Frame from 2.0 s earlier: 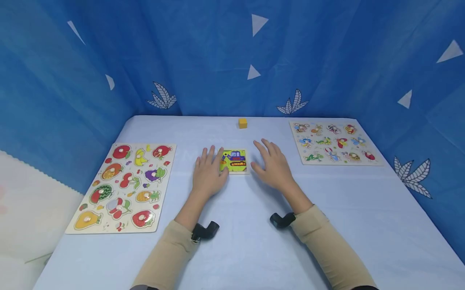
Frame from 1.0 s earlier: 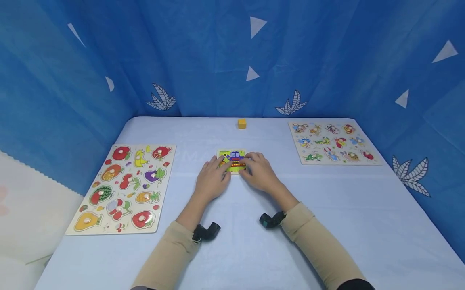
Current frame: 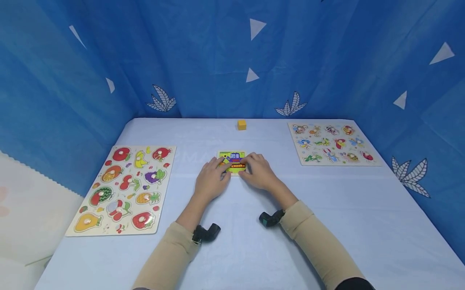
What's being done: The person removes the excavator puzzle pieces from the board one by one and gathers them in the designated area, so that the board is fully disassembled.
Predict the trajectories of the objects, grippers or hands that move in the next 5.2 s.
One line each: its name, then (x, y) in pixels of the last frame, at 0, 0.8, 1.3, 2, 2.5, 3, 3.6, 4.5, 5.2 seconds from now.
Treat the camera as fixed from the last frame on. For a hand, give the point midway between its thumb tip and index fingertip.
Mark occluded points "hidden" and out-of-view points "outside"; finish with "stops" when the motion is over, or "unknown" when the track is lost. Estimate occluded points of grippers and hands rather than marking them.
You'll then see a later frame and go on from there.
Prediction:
green corner puzzle piece with red track: (241, 168) (260, 167) (290, 169) (295, 171) stops
right hand: (239, 167) (258, 166) (290, 170) (295, 172) (295, 173) (280, 165) (247, 164) (234, 169) (239, 167)

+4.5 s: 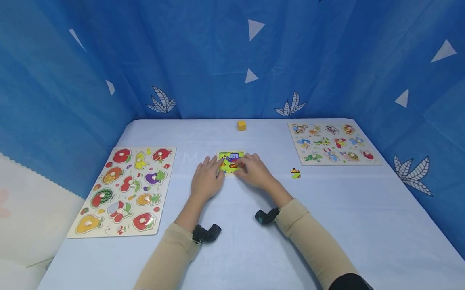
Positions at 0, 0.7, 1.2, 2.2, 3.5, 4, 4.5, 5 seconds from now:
green edge puzzle piece with red patch: (233, 169) (236, 167) (258, 170) (272, 171) hidden hidden (274, 171) (274, 171)
right hand: (234, 169) (239, 167) (263, 169) (278, 171) (250, 166) (240, 167) (238, 167) (232, 168)

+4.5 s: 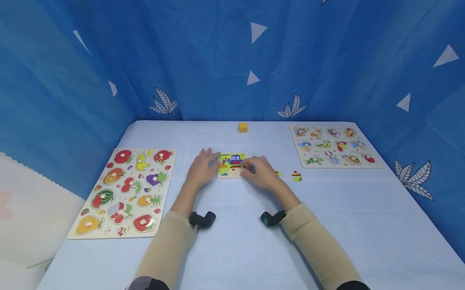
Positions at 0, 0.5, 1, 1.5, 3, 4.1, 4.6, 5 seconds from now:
green corner puzzle piece with excavator bucket: (224, 172) (224, 172) (224, 172) (223, 171) (255, 168) (260, 171) stops
right hand: (239, 169) (234, 170) (225, 172) (221, 171) (253, 167) (259, 171) (256, 168) (254, 166)

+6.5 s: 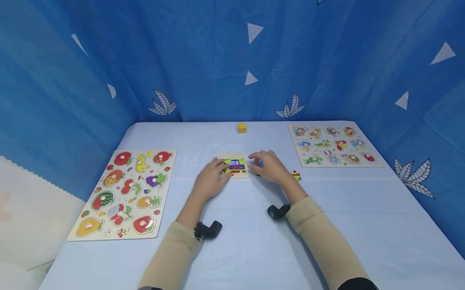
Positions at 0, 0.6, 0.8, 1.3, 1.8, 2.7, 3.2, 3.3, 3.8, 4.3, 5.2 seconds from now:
green corner puzzle piece with purple cab: (240, 162) (240, 162) (240, 162) (240, 161) (241, 161) (241, 160) (241, 160) (241, 160) (242, 160) (251, 154) (282, 145)
right hand: (248, 162) (242, 160) (240, 160) (238, 162) (239, 162) (238, 162) (239, 160) (238, 160) (239, 162) (251, 153) (283, 146)

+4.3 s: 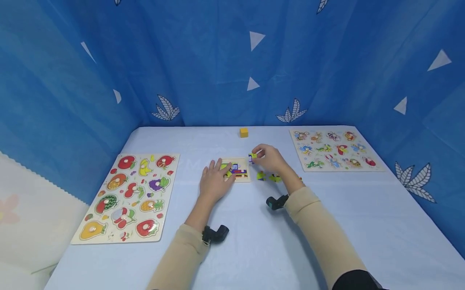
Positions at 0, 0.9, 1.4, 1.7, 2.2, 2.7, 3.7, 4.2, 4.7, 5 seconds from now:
green corner puzzle piece with purple cab: (253, 157) (284, 149) stops
green edge puzzle piece with cab window: (234, 167) (234, 167) (234, 167) (234, 167) (234, 167) (234, 167) (233, 165) (233, 164) (254, 153) (267, 151)
right hand: (252, 156) (284, 149) (284, 152) (283, 151) (265, 149) (243, 157) (234, 166) (234, 164) (257, 154) (270, 151)

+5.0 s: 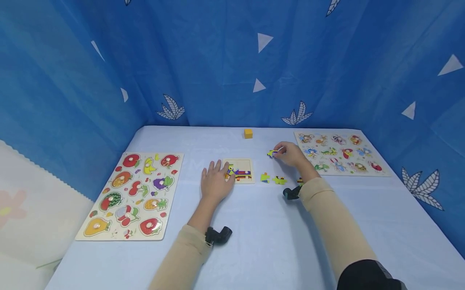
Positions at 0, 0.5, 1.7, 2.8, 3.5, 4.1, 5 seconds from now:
green corner puzzle piece with excavator arm: (230, 167) (230, 167) (230, 167) (230, 167) (230, 167) (230, 167) (258, 150)
right hand: (274, 153) (278, 151) (268, 149) (235, 163) (231, 167) (231, 166) (260, 150)

